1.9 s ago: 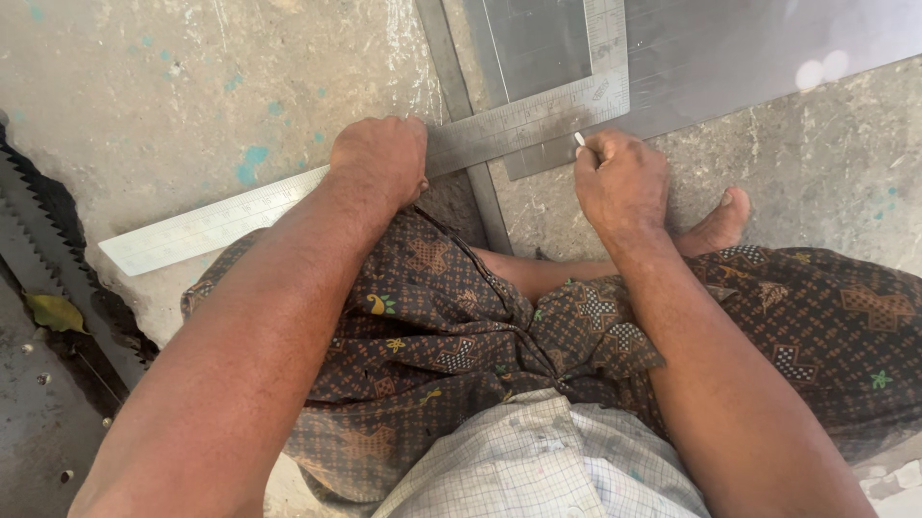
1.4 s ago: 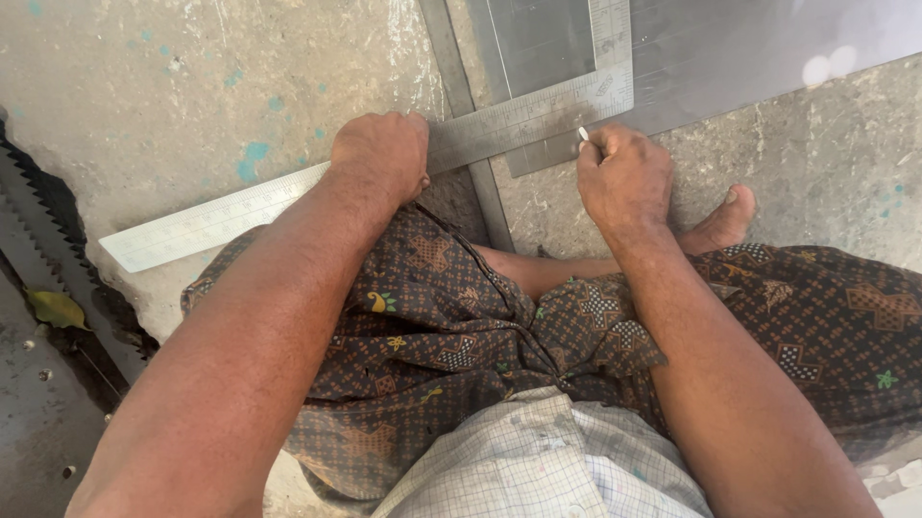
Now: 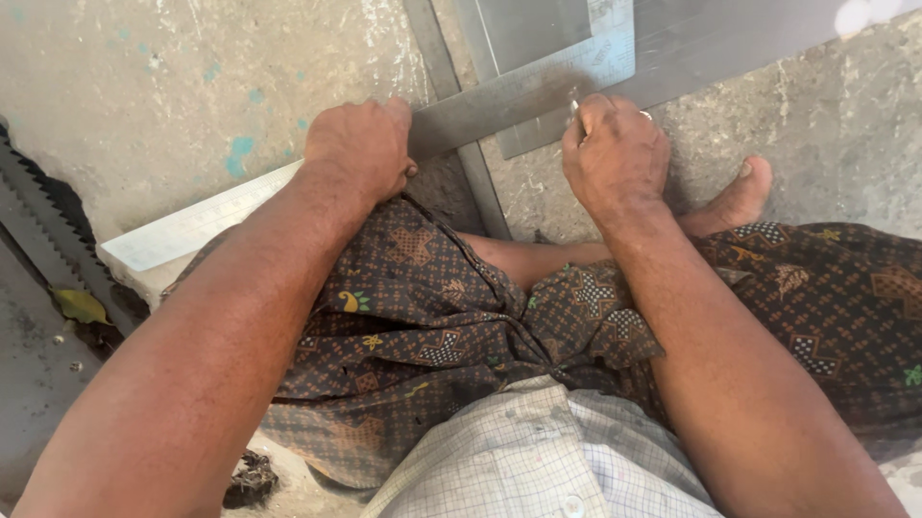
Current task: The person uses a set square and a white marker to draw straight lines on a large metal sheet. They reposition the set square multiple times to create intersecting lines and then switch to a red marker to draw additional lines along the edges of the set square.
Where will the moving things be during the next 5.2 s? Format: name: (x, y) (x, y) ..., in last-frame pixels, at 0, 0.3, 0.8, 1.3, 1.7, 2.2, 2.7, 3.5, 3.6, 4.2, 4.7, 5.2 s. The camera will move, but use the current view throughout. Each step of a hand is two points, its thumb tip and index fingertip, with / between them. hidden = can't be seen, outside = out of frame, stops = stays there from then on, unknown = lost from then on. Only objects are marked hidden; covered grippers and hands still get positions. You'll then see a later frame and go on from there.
steel L-shaped set square: (468, 117) (459, 120) (458, 122) (456, 118) (456, 118) (455, 119) (458, 119) (454, 122) (455, 122) (449, 115) (445, 114) (436, 115)
white marker stick: (576, 112) (608, 117) (647, 36) (647, 57) (641, 57) (642, 43) (643, 41) (631, 89) (628, 88) (692, 37) outside outside
left hand: (413, 173)/(384, 133) (411, 175)/(381, 141) (408, 179)/(376, 142) (407, 176)/(363, 141) (404, 176)/(366, 138) (405, 177)/(366, 139) (402, 173)/(371, 137) (401, 177)/(371, 142) (400, 177)/(372, 140) (389, 155)/(378, 129) (399, 159)/(370, 124) (392, 160)/(357, 125)
right hand: (575, 124)/(585, 122) (617, 132)/(621, 133) (640, 47)/(644, 39) (642, 41)/(641, 35) (637, 44)/(636, 38) (638, 41)/(636, 38) (639, 42)/(638, 41) (639, 105)/(638, 95) (640, 103)/(637, 93) (720, 40)/(710, 37) outside outside

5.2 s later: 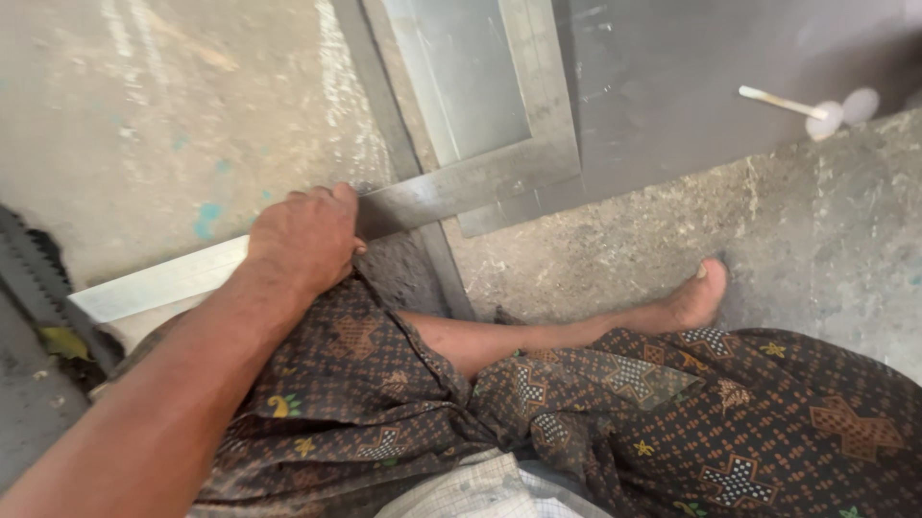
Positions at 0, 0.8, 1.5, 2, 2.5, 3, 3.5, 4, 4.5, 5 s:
steel L-shaped set square: (411, 203) (231, 141) (409, 220) (431, 221) (426, 222) stops
red marker: hidden (870, 57) (561, 222) (564, 232) hidden hidden hidden hidden hidden hidden
left hand: (363, 246)/(330, 211) (231, 209)/(95, 155) (304, 266)/(309, 229) (299, 275)/(322, 227) (319, 289)/(330, 223) (322, 294)/(332, 225) (323, 289)/(331, 224) stops
right hand: (846, 59)/(863, 41) (884, 110)/outside (577, 245)/(566, 219) (569, 259)/(570, 240) (497, 257)/(494, 251) stops

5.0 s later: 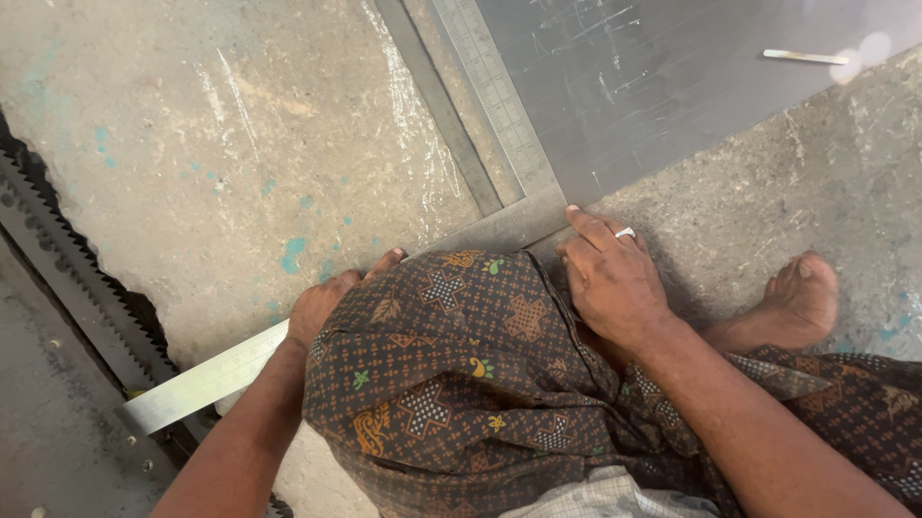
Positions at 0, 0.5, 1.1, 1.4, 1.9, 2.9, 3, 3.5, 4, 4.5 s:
red marker: hidden hidden (601, 230) (626, 219) (590, 174) hidden hidden hidden (512, 65) (536, 136)
right hand: (567, 261)/(565, 251) (570, 261)/(565, 249) (613, 240)/(598, 228) (626, 224)/(619, 210) (606, 209)/(606, 190) (529, 83)/(511, 54) (544, 103)/(522, 71) (589, 203)/(569, 172) (524, 77)/(511, 51) (589, 254)/(574, 212)

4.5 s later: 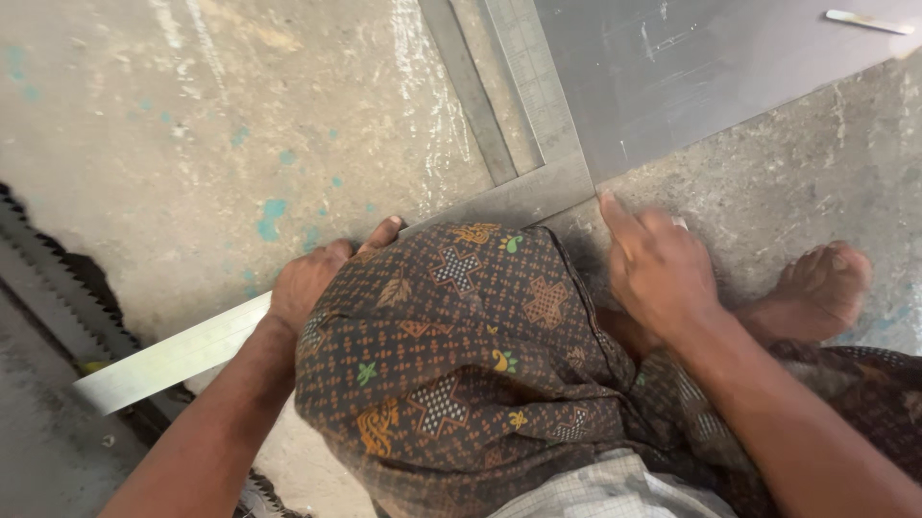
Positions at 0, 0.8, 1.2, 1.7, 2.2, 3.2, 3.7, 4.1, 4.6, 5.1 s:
steel L-shaped set square: (497, 206) (518, 202) stops
red marker: (567, 93) (599, 222) (609, 216) hidden hidden hidden hidden hidden hidden hidden
left hand: (391, 289)/(397, 215) (421, 290)/(424, 216) (423, 284)/(435, 218) (417, 277)/(436, 218) (417, 285)/(431, 214) (405, 280)/(422, 211) stops
right hand: (613, 228)/(600, 182) (619, 228)/(619, 217) (624, 222)/(626, 210) (622, 221)/(620, 209) (621, 221)/(615, 207) (620, 223)/(619, 205) (621, 220)/(619, 203) (620, 219)/(618, 202) (620, 218)/(617, 201) (638, 125)/(636, 112)

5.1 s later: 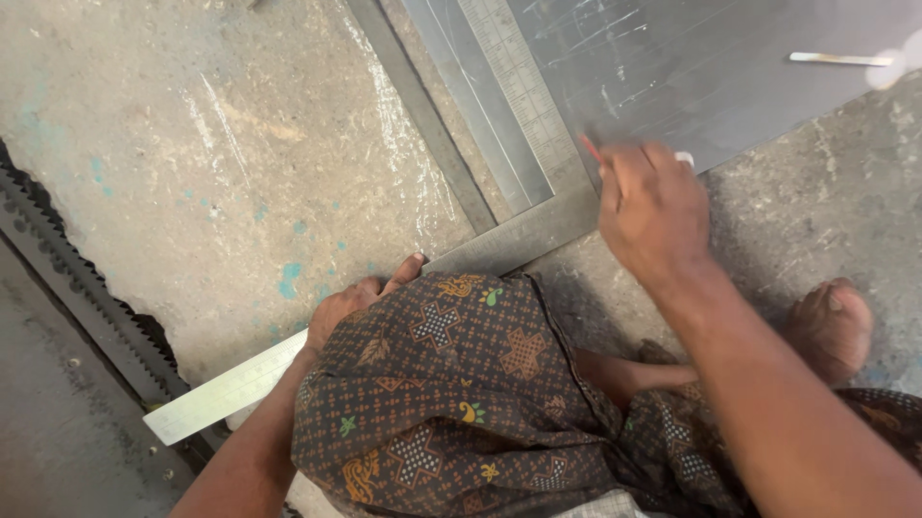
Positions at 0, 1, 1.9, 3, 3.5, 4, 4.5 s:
red marker: hidden hidden hidden (602, 242) (592, 250) (572, 258) (578, 252)
right hand: (606, 170)/(605, 157) (616, 209)/(598, 174) (598, 164)/(584, 122) (625, 255)/(622, 240) (610, 257)/(611, 255) (593, 265)/(596, 254) (598, 261)/(599, 246)

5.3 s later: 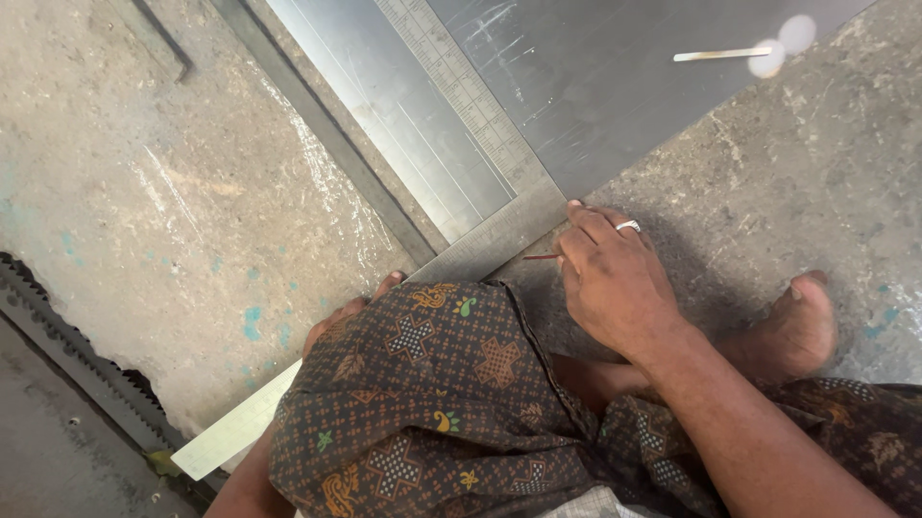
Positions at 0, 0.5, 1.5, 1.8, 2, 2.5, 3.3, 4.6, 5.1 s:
red marker: (542, 256) (544, 252) (541, 254) (540, 255) (541, 254) (541, 260) (541, 259) (561, 190) (699, 117)
left hand: (406, 353)/(394, 283) (409, 356)/(394, 280) (397, 345)/(393, 274) (398, 349)/(392, 274) (404, 351)/(392, 274) (391, 339)/(390, 271) (400, 348)/(391, 274) stops
right hand: (566, 261)/(565, 247) (568, 259)/(569, 249) (565, 262)/(566, 249) (566, 262)/(563, 247) (565, 260)/(565, 247) (565, 264)/(565, 254) (564, 263)/(564, 252) (579, 208)/(580, 202) (694, 136)/(701, 116)

